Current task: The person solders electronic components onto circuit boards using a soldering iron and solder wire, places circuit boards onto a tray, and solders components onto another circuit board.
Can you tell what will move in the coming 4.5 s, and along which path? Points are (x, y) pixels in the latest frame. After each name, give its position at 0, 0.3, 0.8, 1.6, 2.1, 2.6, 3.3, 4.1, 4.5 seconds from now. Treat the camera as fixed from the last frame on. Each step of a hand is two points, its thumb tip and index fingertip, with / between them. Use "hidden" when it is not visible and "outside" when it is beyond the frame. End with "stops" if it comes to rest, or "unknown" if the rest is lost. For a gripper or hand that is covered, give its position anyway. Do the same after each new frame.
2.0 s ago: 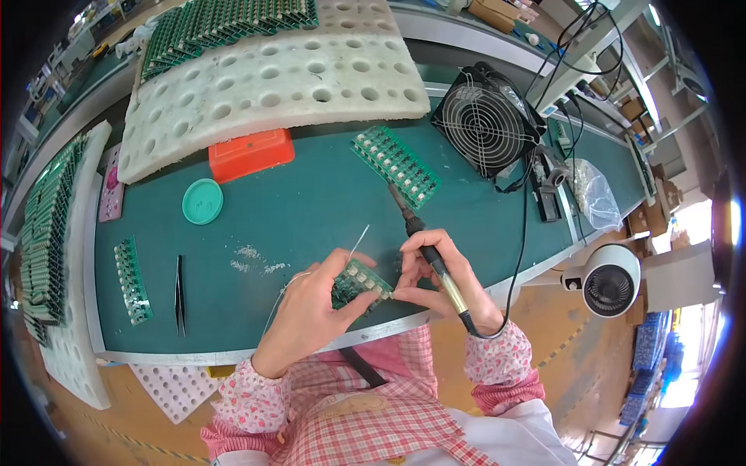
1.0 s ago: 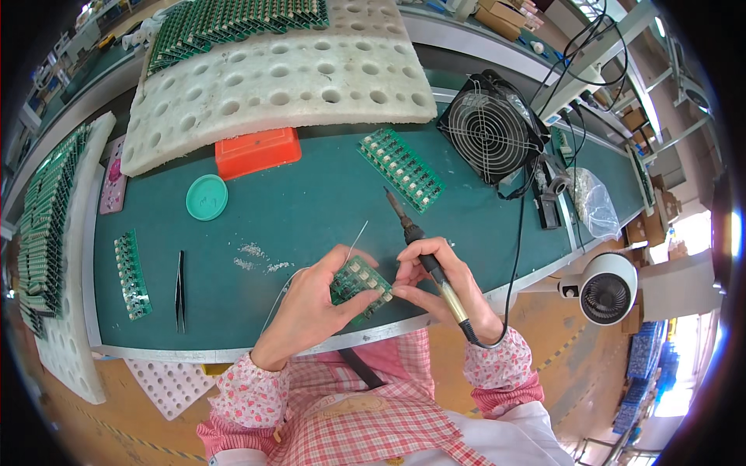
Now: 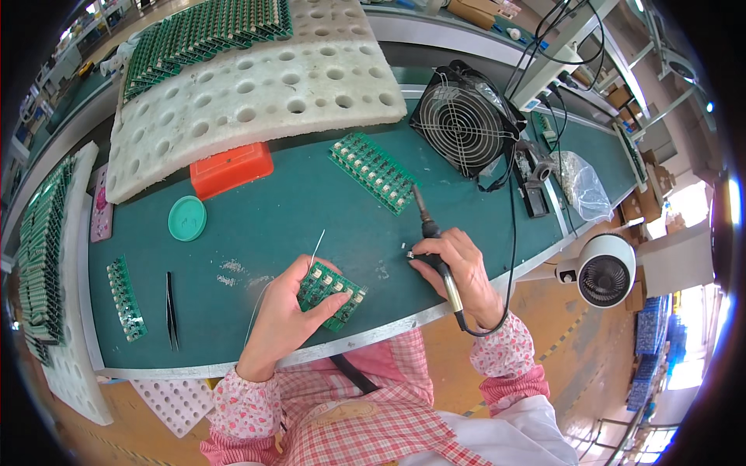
soldering iron: (438, 256) (427, 256) (406, 268) (405, 266) (451, 256) (447, 258) (403, 260) (419, 268) (439, 251)
small green circuit board: (332, 295) (332, 296) (343, 299) (339, 297) (327, 304) (336, 303) (347, 309) (345, 315) (336, 310)
solder wire: (312, 260) (312, 261) (330, 269) (325, 265) (305, 265) (312, 265) (330, 271) (330, 273) (311, 269)
right hand: (416, 265)/(418, 253) (412, 265)/(412, 255) (377, 295)/(376, 268) (379, 296)/(379, 263) (439, 266)/(434, 251) (426, 267)/(424, 254) (367, 293)/(373, 252) (382, 289)/(389, 257) (426, 255)/(422, 244)

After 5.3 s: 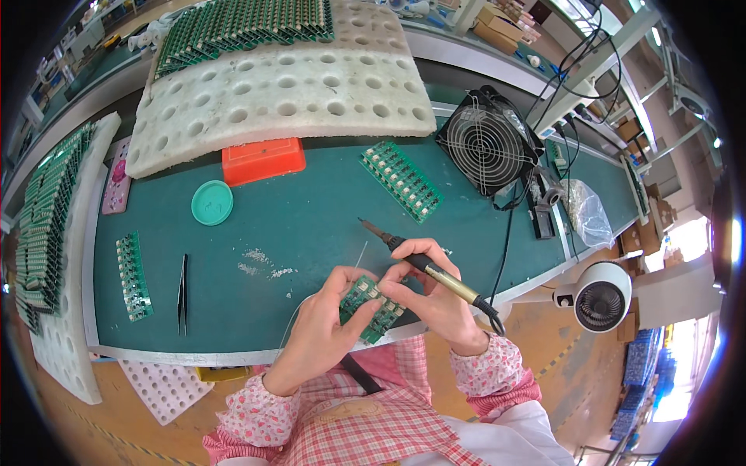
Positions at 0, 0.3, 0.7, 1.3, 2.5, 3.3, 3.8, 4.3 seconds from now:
soldering iron: (422, 262) (419, 262) (420, 261) (427, 267) (420, 263) (425, 270) (428, 280) (442, 288)
solder wire: (356, 268) (357, 268) (360, 266) (353, 266) (360, 269) (361, 272) (355, 273) (319, 266)
left hand: (377, 304)/(367, 283) (377, 304)/(367, 282) (380, 306)/(369, 284) (377, 302)/(371, 281) (377, 303)/(362, 284) (380, 307)/(367, 288) (375, 301)/(364, 291) (345, 282)/(339, 272)
right hand: (384, 287)/(393, 253) (381, 287)/(392, 251) (384, 288)/(397, 249) (389, 286)/(406, 251) (381, 284)/(396, 252) (384, 287)/(398, 257) (382, 295)/(403, 270) (399, 301)/(421, 271)

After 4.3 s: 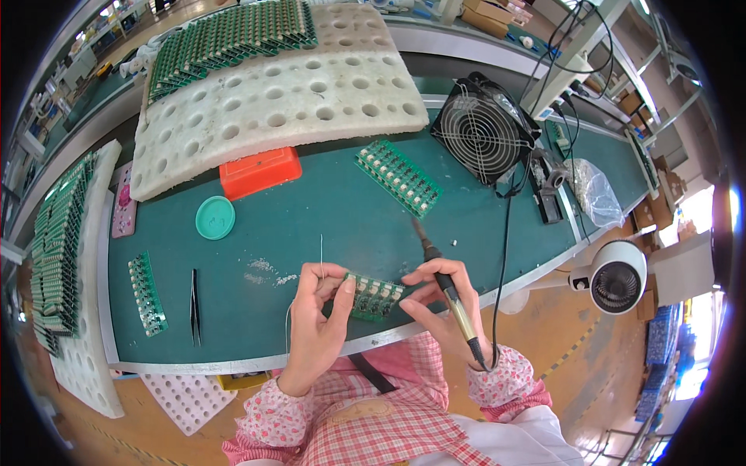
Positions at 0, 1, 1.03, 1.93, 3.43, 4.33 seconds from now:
soldering iron: (445, 283) (429, 320) (429, 321) (446, 324) (479, 344) (467, 348)
small green circuit board: (373, 298) (382, 310) stops
solder wire: (321, 270) (314, 368) (314, 369) (338, 349) (349, 343) (345, 343)
left hand: (348, 284)/(341, 275) (349, 345)/(355, 339) (349, 346)/(355, 340) (389, 343)/(379, 346) stops
right hand: (403, 298)/(423, 267) (412, 338)/(412, 329) (412, 339)/(412, 329) (428, 340)/(425, 330) (478, 334)/(478, 334) (459, 341)/(463, 339)

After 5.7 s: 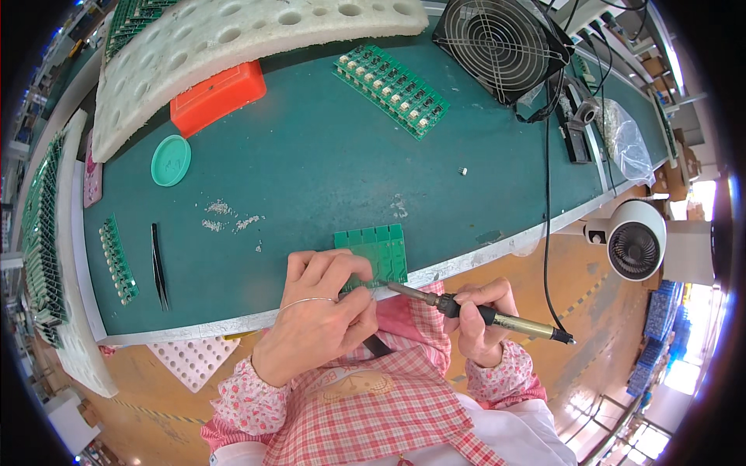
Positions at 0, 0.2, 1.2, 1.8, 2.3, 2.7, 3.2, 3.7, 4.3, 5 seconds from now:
soldering iron: (470, 311) (469, 311) (471, 315) (460, 312) (457, 318) (437, 326) (460, 316) (448, 314) (441, 321) (442, 264)
solder wire: (312, 299) (314, 297) (301, 302) (305, 298) (307, 296) (305, 349) (279, 314) (285, 310) (286, 310) (278, 306)
left hand: (362, 307)/(356, 309) (362, 306)/(356, 309) (350, 309)/(342, 312) (351, 307)/(344, 307) (352, 306)/(346, 306) (360, 339)/(351, 336) (337, 312)/(323, 322) (336, 310)/(323, 324) (338, 309)/(326, 322) (333, 308)/(319, 320)
right hand: (460, 304)/(467, 298) (455, 305)/(464, 298) (459, 309)/(470, 301) (443, 306)/(452, 299) (436, 310)/(450, 306) (410, 329)/(410, 322) (431, 316)/(439, 303) (434, 312)/(440, 302) (427, 319)/(434, 310) (418, 290)/(424, 262)

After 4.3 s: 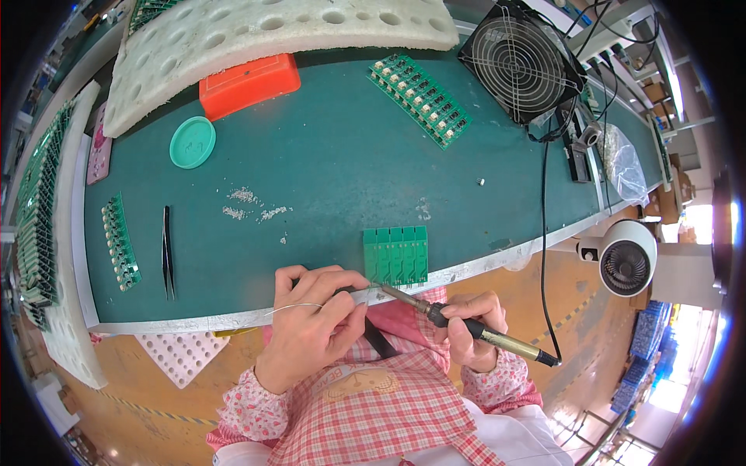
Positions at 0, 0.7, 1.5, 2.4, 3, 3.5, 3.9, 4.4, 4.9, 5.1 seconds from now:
soldering iron: (456, 320) (460, 266) (428, 228) (447, 242) (442, 243) (443, 243) (442, 244) (440, 247) (447, 258) (444, 257)
small green circuit board: (395, 256) (395, 256) (375, 228) stops
solder wire: (303, 305) (297, 301) (263, 259) (270, 243) (272, 246) (274, 244) (274, 243) (271, 244) (272, 255) (273, 254)
left hand: (355, 307)/(344, 318) (352, 305)/(338, 316) (324, 244)/(317, 258) (337, 235)/(326, 244) (338, 235)/(330, 244) (339, 233)/(333, 241) (339, 231)/(332, 237) (338, 231)/(332, 237) (336, 247)/(328, 255) (339, 245)/(331, 252)
right hand: (443, 318)/(450, 310) (435, 290)/(446, 263) (385, 265)/(415, 208) (439, 235)/(440, 231) (434, 236)/(436, 231) (436, 236)/(438, 231) (431, 239)/(434, 231) (427, 242)/(430, 232) (443, 250)/(444, 245) (439, 247)/(439, 244)

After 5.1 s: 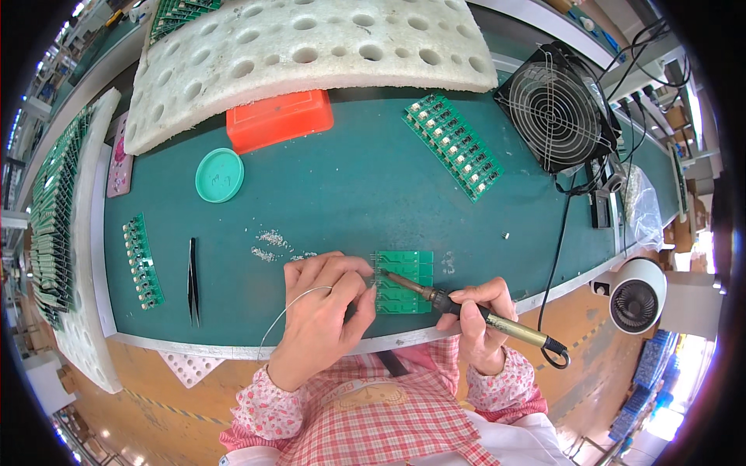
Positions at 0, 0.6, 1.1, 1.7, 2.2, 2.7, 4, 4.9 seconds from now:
soldering iron: (464, 310) (464, 309) (464, 308) (467, 309) (468, 319) (466, 317) (464, 315) (439, 309)
solder wire: (301, 295) (303, 295) (305, 292) (295, 296) (301, 303) (305, 301) (307, 296) (334, 349)
left hand: (365, 291)/(357, 297) (367, 290)/(358, 295) (367, 286)/(360, 291) (353, 289)/(349, 292) (361, 304)/(357, 306) (364, 301)/(359, 305) (363, 296)/(359, 299) (368, 346)/(363, 350)
right hand: (460, 301)/(460, 296) (461, 301)/(460, 296) (460, 301)/(458, 295) (465, 301)/(463, 297) (469, 309)/(464, 307) (464, 307)/(461, 304) (462, 310)/(459, 305) (419, 336)/(419, 329)

